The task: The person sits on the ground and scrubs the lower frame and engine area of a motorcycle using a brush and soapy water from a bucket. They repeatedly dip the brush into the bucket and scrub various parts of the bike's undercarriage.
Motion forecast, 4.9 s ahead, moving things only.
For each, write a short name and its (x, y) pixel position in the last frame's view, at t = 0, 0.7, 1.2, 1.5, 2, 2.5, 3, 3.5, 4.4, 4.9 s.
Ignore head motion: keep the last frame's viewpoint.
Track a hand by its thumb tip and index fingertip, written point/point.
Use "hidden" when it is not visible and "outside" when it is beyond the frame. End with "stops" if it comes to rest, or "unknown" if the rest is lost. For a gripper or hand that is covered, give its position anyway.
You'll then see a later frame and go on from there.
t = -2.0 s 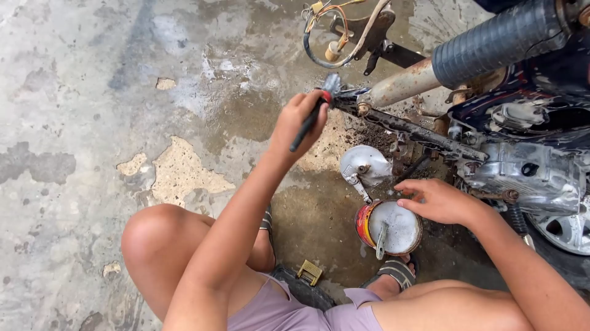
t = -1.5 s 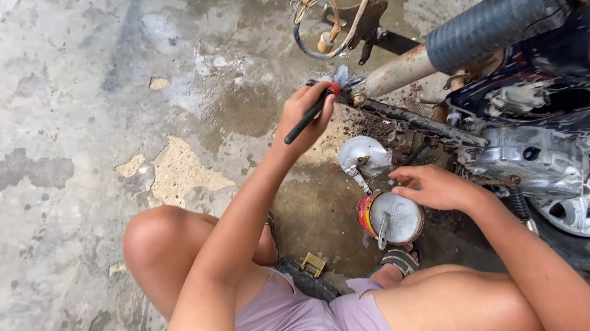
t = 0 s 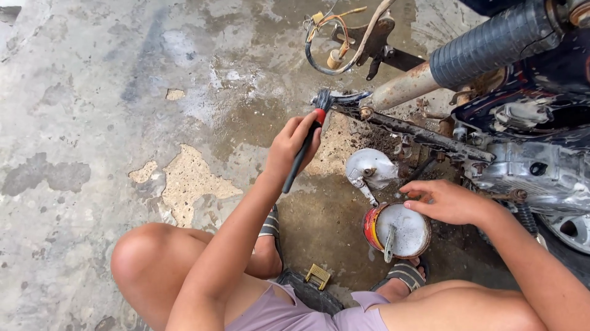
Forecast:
black detailing brush with red collar: (308, 139) (305, 142) (306, 135) (315, 138) (300, 129) (388, 226) (393, 212) (325, 144) (307, 144) (302, 141)
left hand: (318, 130)/(316, 113) (313, 140)/(311, 124) (316, 128)/(314, 111) (325, 131)/(327, 115) (311, 122)/(308, 106) (396, 229)/(397, 220) (401, 216)/(398, 209) (335, 130)/(336, 118) (312, 130)/(316, 119) (309, 126)/(306, 111)
right hand: (407, 205)/(399, 194) (403, 205)/(396, 194) (404, 203)/(397, 191) (404, 205)/(396, 193) (408, 204)/(399, 194) (440, 214)/(445, 210) (439, 228)/(435, 219) (409, 208)/(407, 198) (419, 199)/(415, 188) (418, 197)/(415, 187)

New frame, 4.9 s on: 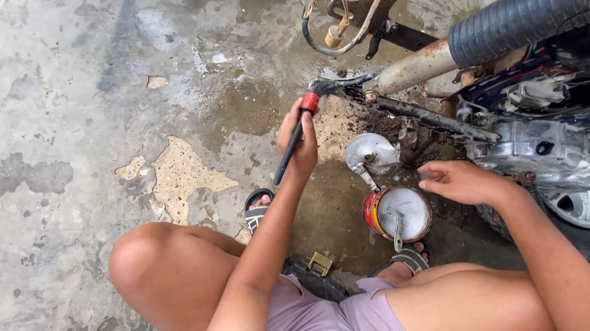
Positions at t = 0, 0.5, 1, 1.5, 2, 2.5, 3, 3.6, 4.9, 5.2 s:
black detailing brush with red collar: (299, 131) (301, 132) (309, 136) (318, 137) (316, 135) (309, 135) (341, 141) (327, 128) (347, 140) (371, 157)
left hand: (306, 115)/(301, 99) (306, 117)/(306, 102) (316, 122)/(316, 107) (327, 127)/(325, 111) (324, 122)/(326, 108) (316, 116)/(322, 104) (351, 129)/(350, 113) (337, 112)/(337, 94) (357, 127)/(361, 107) (384, 148)/(389, 129)

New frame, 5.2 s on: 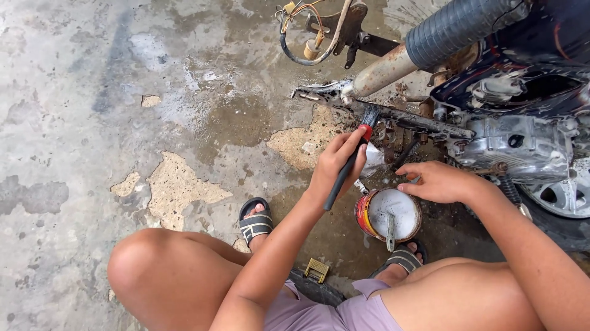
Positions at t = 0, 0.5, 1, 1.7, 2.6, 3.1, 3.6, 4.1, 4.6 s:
black detailing brush with red collar: (352, 156) (304, 134) (328, 146) (328, 141) (349, 154) (356, 157) (337, 142) (319, 137) (314, 135)
left hand: (364, 147)/(366, 130) (313, 117)/(314, 102) (338, 130)/(337, 115) (336, 127)/(332, 109) (358, 141)/(357, 123) (367, 144)/(365, 127) (345, 130)/(344, 113) (327, 123)/(327, 108) (318, 124)/(317, 110)
right hand: (400, 187)/(398, 174) (410, 187)/(405, 176) (400, 186)/(399, 174) (407, 187)/(405, 174) (405, 189)/(401, 175) (406, 187)/(401, 173) (410, 188)/(406, 175) stops

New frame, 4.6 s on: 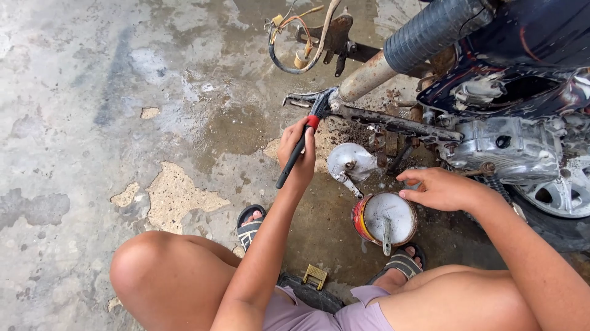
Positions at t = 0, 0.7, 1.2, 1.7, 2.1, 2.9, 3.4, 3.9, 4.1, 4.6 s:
black detailing brush with red collar: (303, 141) (277, 139) (293, 146) (331, 150) (352, 152) (373, 127) (446, 144) (400, 145) (389, 151) (422, 166)
left hand: (308, 130)/(306, 117) (283, 125)/(278, 112) (300, 130)/(299, 118) (341, 138)/(342, 125) (364, 140)/(365, 130) (393, 121)/(393, 115) (462, 146)/(458, 135) (412, 141)/(412, 127) (402, 146)/(399, 133) (435, 162)/(436, 146)
right hand: (403, 192)/(400, 181) (404, 191)/(401, 181) (404, 190)/(400, 179) (413, 187)/(408, 173) (432, 196)/(426, 182) (463, 227)/(452, 211) (470, 224)/(459, 207) (457, 221)/(445, 205) (449, 217)/(439, 201) (450, 213)/(438, 195)

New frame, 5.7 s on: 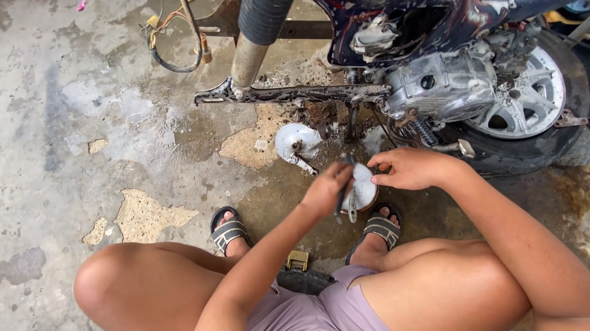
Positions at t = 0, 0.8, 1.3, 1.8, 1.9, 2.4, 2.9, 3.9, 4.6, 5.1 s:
black detailing brush with red collar: (346, 184) (313, 147) (318, 150) (337, 122) (339, 127) (329, 121) (332, 123) (331, 139) (339, 134) (341, 132)
left hand: (354, 184)/(355, 172) (320, 137)/(315, 122) (325, 143)/(322, 131) (303, 166)/(311, 147) (295, 170)/(300, 154) (262, 160)/(255, 150) (275, 150)/(274, 137) (279, 152)/(275, 140) stops
right hand: (373, 178)/(368, 164) (369, 175)/(364, 161) (333, 151)/(336, 157) (352, 146)/(341, 131) (356, 145)/(342, 130) (344, 137)/(337, 125) (350, 137)/(342, 127) (341, 148)/(339, 144) (350, 142)/(349, 141) (359, 138)/(357, 143)

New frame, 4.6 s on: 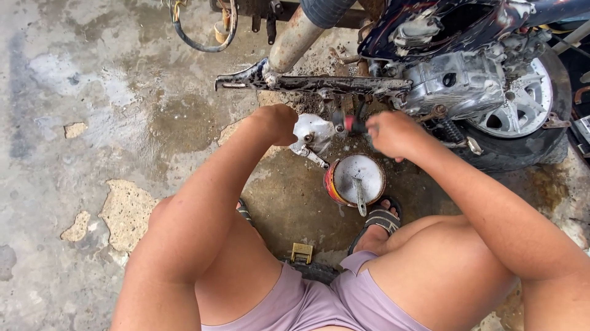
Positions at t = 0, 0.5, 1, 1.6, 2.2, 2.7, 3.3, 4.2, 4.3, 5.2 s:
black detailing brush with red collar: (361, 127) (363, 124) (364, 126) (360, 116) (359, 110) (359, 117) (361, 110) (363, 109) (367, 126) (358, 114)
right hand: (374, 136)/(370, 134) (383, 132)/(377, 136) (380, 130)/(371, 130) (371, 126)/(366, 126) (369, 123)/(360, 124) (368, 127)/(361, 129) (375, 124)/(365, 122) (379, 119)/(371, 120) (380, 133)/(376, 136) (370, 127)/(363, 122)

